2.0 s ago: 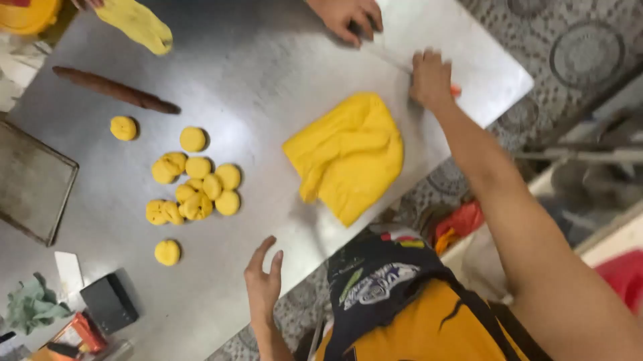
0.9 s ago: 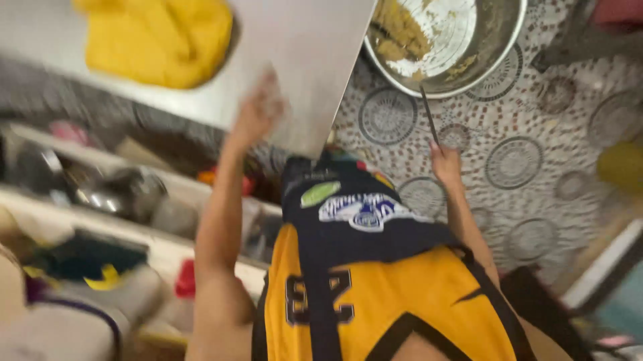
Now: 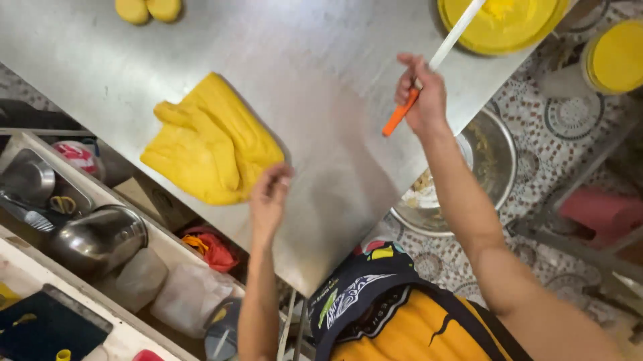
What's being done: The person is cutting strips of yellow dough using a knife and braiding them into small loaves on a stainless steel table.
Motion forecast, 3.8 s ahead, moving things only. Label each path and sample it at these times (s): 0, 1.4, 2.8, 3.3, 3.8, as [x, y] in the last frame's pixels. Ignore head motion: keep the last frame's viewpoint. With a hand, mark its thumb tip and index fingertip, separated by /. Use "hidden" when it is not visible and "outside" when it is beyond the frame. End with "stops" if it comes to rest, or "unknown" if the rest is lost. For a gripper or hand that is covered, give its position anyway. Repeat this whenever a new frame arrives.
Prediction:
knife with orange handle: [433, 64] [399, 116] stops
small piece of yellow dough with dark filling: hidden [329, 56] [341, 189] [333, 175] [322, 158]
left hand: [285, 179]/[284, 166] [294, 46]/[290, 45] [359, 234]/[356, 236] [351, 236]/[348, 229] [378, 236]/[361, 203]
right hand: [421, 58]/[400, 56] [368, 59]/[369, 56] [316, 127]/[335, 130] unknown

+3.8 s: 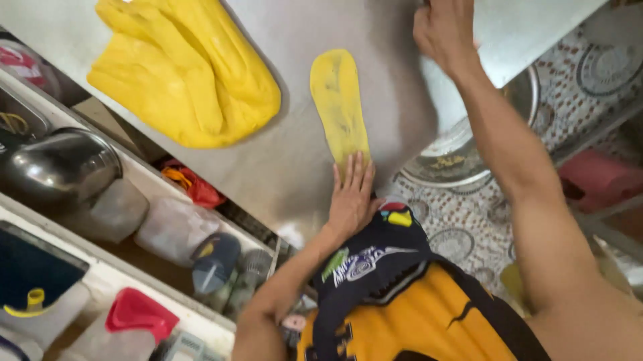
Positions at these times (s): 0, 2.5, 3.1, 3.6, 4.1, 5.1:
knife with orange handle: [424, 50] [424, 50] [424, 50] [424, 50] [424, 50] [378, 114]
small piece of yellow dough with dark filling: [341, 112] [322, 82] [323, 122] [324, 158] [324, 107] [343, 117]
left hand: [385, 200]/[372, 161] [375, 155]/[361, 124] [346, 214]/[329, 189] [292, 275]/[274, 255] [335, 217]/[324, 194] [334, 115]/[327, 84]

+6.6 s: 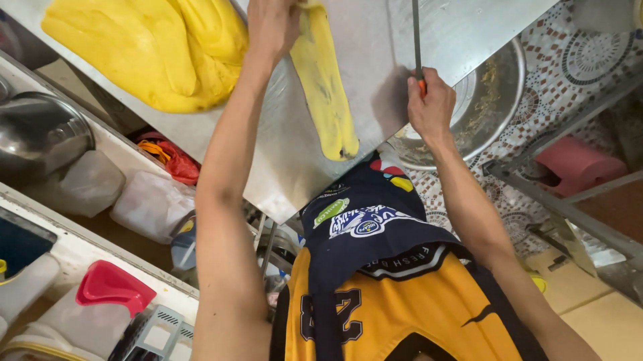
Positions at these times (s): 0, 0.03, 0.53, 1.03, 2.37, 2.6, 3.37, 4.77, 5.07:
knife with orange handle: [418, 50] [417, 51] [410, 61] [411, 59] hidden [404, 28] [404, 28] [312, 100] [326, 146]
left hand: [287, 19]/[295, 12] [287, 19]/[295, 12] [260, 48]/[270, 42] [267, 43]/[271, 46] unknown
right hand: [413, 80]/[412, 77] [413, 78]/[412, 76] [405, 87]/[409, 92] [403, 87]/[408, 85] [372, 43]/[383, 15] [323, 23]/[317, 19] unknown

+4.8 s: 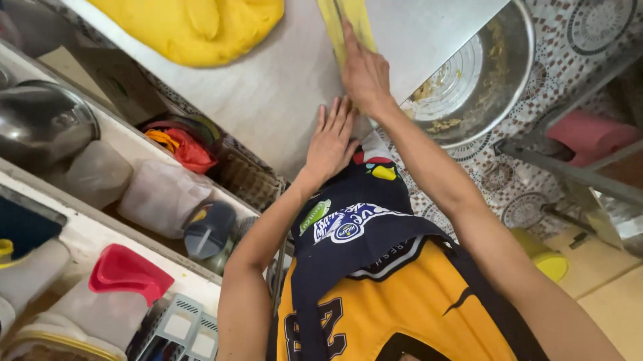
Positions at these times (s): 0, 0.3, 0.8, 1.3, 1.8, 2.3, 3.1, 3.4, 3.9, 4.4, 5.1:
knife with orange handle: [343, 22] [358, 77] [380, 156] [358, 32] [387, 131] [398, 80] outside stops
small piece of yellow dough with dark filling: [348, 22] [348, 22] [348, 22] [348, 22] [348, 22] [352, 56] [351, 17] [347, 17] outside [271, 15] outside
left hand: [359, 141]/[354, 108] [346, 157]/[342, 129] [354, 146]/[355, 119] [364, 138]/[364, 107] [342, 139]/[348, 121] [374, 102]/[372, 102] outside outside outside unknown
right hand: [354, 61]/[347, 18] [356, 61]/[347, 18] [392, 189]/[387, 164] [362, 57]/[355, 15] [398, 177]/[396, 144] [416, 38]/[421, 16] [382, 91]/[376, 86] [383, 89]/[372, 84] outside [290, 45]/[278, 21] [379, 13]/[364, 23]

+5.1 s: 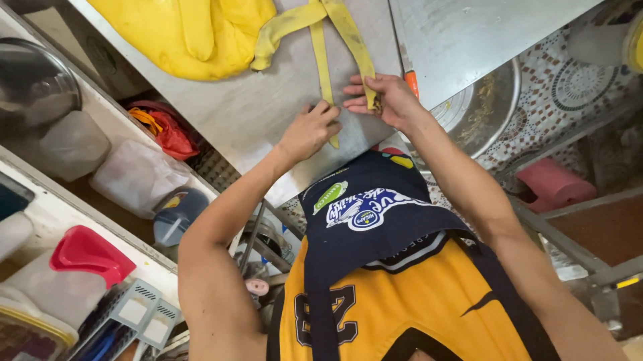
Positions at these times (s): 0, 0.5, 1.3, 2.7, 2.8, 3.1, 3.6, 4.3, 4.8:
small piece of yellow dough with dark filling: [320, 25] [308, 61] [365, 22] [328, 38] [302, 54] [270, 89] [355, 40] [327, 60] [313, 59]
left hand: [332, 128]/[334, 128] [385, 57]/[389, 56] [314, 55]/[306, 57] [341, 110]/[335, 86] [344, 112]/[336, 104] [345, 110]/[352, 110] [295, 88]/[284, 81] [319, 112]/[314, 107] [327, 110]/[327, 107]
right hand: [365, 77]/[351, 79] [340, 90]/[337, 86] [350, 70]/[339, 59] [402, 57]/[405, 55] [399, 63]/[402, 64] [346, 120]/[341, 111] [319, 103]/[323, 103] [286, 118]/[284, 107] [353, 107]/[360, 101]

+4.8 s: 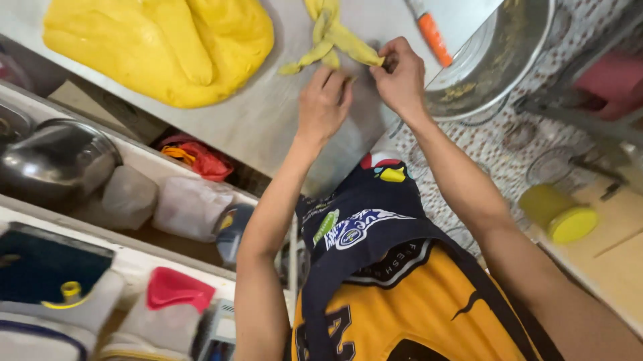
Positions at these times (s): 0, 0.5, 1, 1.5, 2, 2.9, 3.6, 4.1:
small piece of yellow dough with dark filling: [328, 25] [323, 41] [331, 43] [322, 30] [331, 61] [320, 12] [323, 18] [325, 35]
left hand: [347, 83]/[346, 79] [294, 77]/[292, 62] [322, 102]/[325, 111] [327, 84]/[324, 78] [326, 94]/[335, 86] outside outside [322, 22]/outside
right hand: [373, 69]/[379, 59] [324, 93]/[337, 87] [317, 84]/[325, 78] [356, 72]/[356, 68] [342, 103]/[343, 83] outside outside [320, 25]/outside

